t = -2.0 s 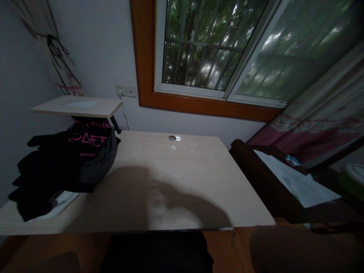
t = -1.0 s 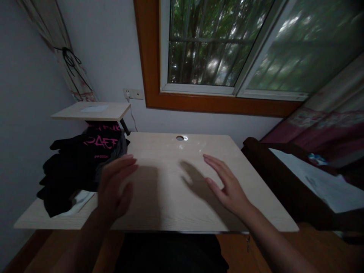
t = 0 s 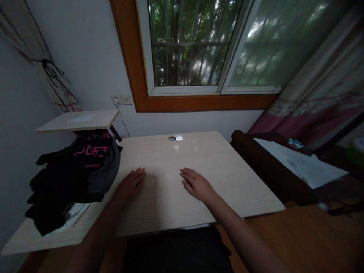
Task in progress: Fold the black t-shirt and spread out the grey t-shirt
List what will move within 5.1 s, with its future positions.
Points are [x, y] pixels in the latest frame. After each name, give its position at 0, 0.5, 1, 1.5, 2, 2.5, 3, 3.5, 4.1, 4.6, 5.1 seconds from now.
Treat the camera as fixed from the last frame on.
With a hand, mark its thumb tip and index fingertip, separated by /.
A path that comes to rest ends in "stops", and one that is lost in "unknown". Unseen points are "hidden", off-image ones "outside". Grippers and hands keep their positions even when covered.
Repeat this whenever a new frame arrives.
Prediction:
left hand: [142, 181]/[147, 173] [143, 183]/[147, 173] [158, 183]/[160, 166] [159, 185]/[160, 168] [161, 186]/[161, 168] [161, 187]/[161, 168] unknown
right hand: [185, 182]/[179, 175] [184, 182]/[179, 173] [167, 185]/[163, 168] [166, 186]/[162, 168] unknown

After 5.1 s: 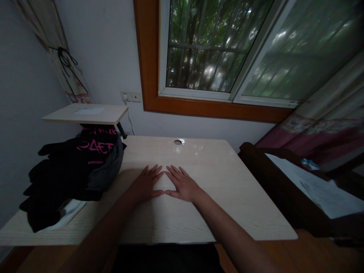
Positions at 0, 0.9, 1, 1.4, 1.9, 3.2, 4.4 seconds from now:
black t-shirt with pink lettering: [66, 171] [66, 171] [66, 171] [66, 171] [66, 171] [66, 171] [83, 160]
left hand: [163, 193]/[165, 173] [163, 193]/[165, 173] [163, 192]/[165, 172] [163, 188]/[165, 168] [164, 183]/[166, 164] [164, 184]/[166, 165] [87, 154]/[77, 153]

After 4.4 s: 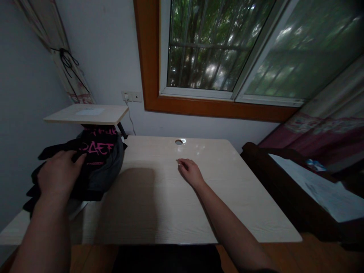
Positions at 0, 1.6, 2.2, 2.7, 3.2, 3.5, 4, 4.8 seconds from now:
black t-shirt with pink lettering: [84, 161] [180, 171] [176, 173] [178, 178] [178, 180] stops
left hand: [88, 155]/[78, 153] [159, 169]/[159, 159] [153, 170]/[154, 167] [125, 158]/[125, 155] [144, 162]/[146, 157] [154, 169]/[154, 160] [152, 170]/[153, 158] [147, 169]/[151, 161]
right hand: [181, 165]/[177, 160] [214, 154]/[212, 150] [189, 164]/[184, 161] [235, 154]/[229, 152] [210, 155]/[219, 148] [201, 158]/[211, 148] [199, 161]/[205, 148] [200, 161]/[205, 148]

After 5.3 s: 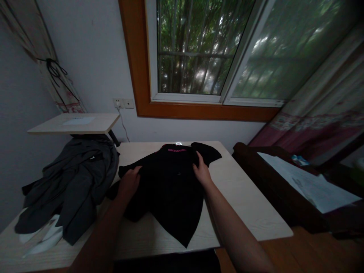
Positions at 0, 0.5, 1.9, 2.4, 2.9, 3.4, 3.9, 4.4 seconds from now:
black t-shirt with pink lettering: [169, 187] [169, 187] [167, 178] [168, 179] [166, 203] [197, 201] [191, 197] [185, 202]
left hand: [138, 173]/[141, 167] [136, 174]/[140, 167] [162, 192]/[164, 188] [165, 192]/[168, 189] [129, 167]/[132, 164] [168, 202]/[174, 200] [156, 178]/[163, 171] [145, 182]/[152, 175]
right hand: [194, 164]/[197, 151] [196, 161]/[195, 155] [174, 177]/[170, 173] [178, 179]/[171, 176] [167, 185]/[167, 190] [201, 176]/[197, 179] [196, 169]/[192, 166] [190, 167]/[186, 165]

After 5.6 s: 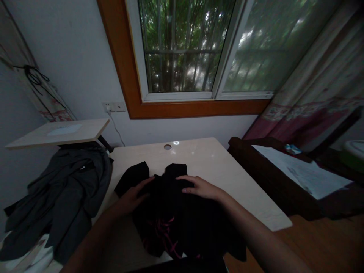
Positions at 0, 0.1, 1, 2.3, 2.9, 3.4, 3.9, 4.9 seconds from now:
black t-shirt with pink lettering: [179, 214] [179, 216] [171, 182] [169, 163] [171, 162] [172, 164] [169, 190] [173, 212]
left hand: [148, 194]/[152, 178] [143, 191]/[148, 177] [120, 150]/[114, 137] [149, 175]/[152, 174] [161, 170]/[163, 164] [144, 157]/[147, 156] unknown
right hand: [184, 192]/[177, 179] [187, 188]/[181, 177] [206, 140]/[208, 130] [190, 157]/[191, 151] [206, 182]/[195, 165] [220, 163]/[215, 160] [228, 162]/[226, 162] [203, 189]/[207, 193]

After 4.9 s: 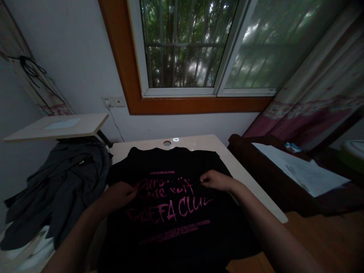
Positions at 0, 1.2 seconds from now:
left hand: [137, 192]/[131, 201] [138, 165]/[141, 158]
right hand: [202, 185]/[206, 189] [198, 155]/[195, 153]

